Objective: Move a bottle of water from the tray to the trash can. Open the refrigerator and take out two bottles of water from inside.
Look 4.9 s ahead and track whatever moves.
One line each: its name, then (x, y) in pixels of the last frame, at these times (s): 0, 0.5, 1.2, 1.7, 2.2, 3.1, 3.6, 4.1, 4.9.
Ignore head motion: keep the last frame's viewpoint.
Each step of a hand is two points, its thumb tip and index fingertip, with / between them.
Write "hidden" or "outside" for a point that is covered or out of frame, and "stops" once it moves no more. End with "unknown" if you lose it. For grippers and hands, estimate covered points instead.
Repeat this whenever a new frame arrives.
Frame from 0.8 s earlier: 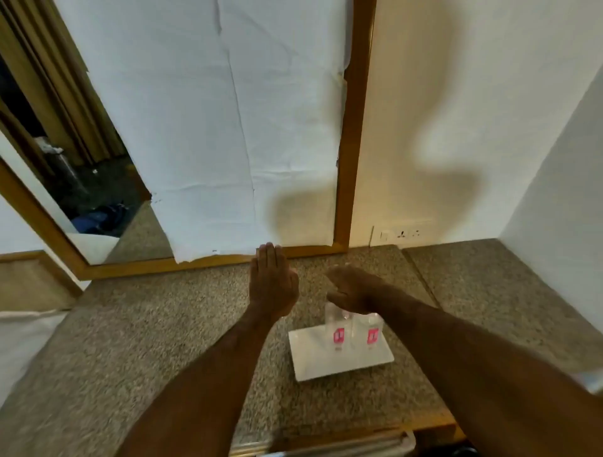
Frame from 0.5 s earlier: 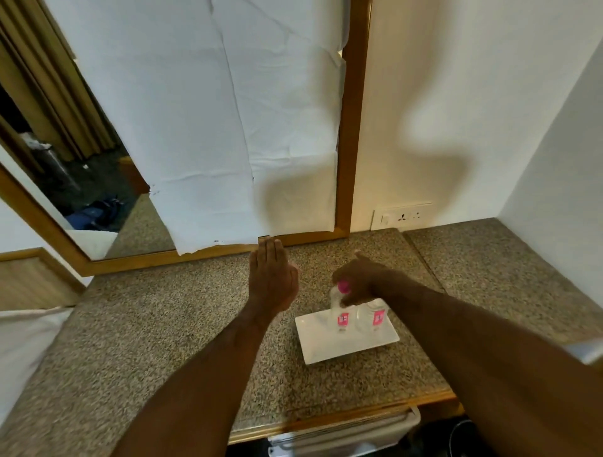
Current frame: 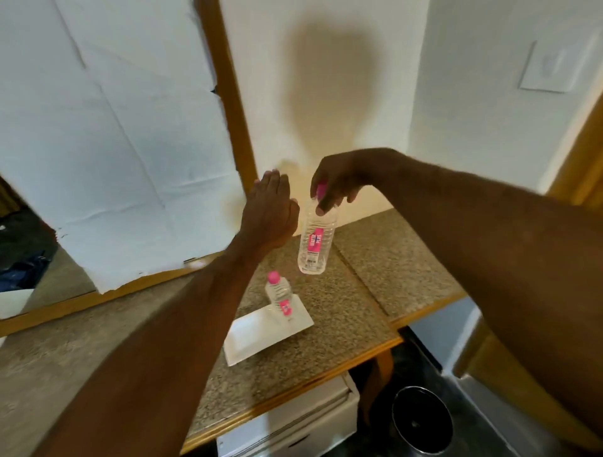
clear water bottle with pink cap: (317, 236) (446, 357) (401, 411) hidden hidden hidden hidden hidden hidden
white mini refrigerator door: (301, 431) (301, 431) (301, 431) (301, 431) (299, 440) outside outside outside outside
clear water bottle with pink cap: hidden hidden hidden hidden hidden (333, 446) (359, 444) (359, 449) (360, 442)
left hand: (293, 200)/(284, 179) (385, 321)/(377, 303) (377, 321)/(366, 304) (283, 443)/(277, 425) (269, 453)/(257, 445) outside/(330, 449) outside/(362, 453) outside/(363, 450) (360, 441)/(358, 427)
right hand: (320, 212)/(314, 199) (442, 347)/(442, 338) (408, 411)/(412, 406) (310, 412)/(311, 417) (291, 448)/(294, 425) outside outside outside outside/(389, 452)

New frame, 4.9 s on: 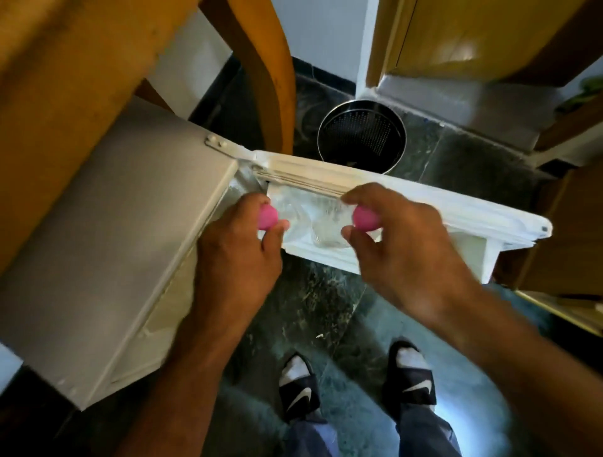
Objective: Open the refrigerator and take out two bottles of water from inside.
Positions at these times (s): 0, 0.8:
white mini refrigerator door: (415, 215) (358, 258)
clear water bottle with pink cap: (285, 216) (310, 160)
clear water bottle with pink cap: (339, 223) (402, 220)
left hand: (283, 214)/(267, 194) (305, 159)/(273, 149)
right hand: (352, 221)/(348, 189) (408, 220)/(400, 198)

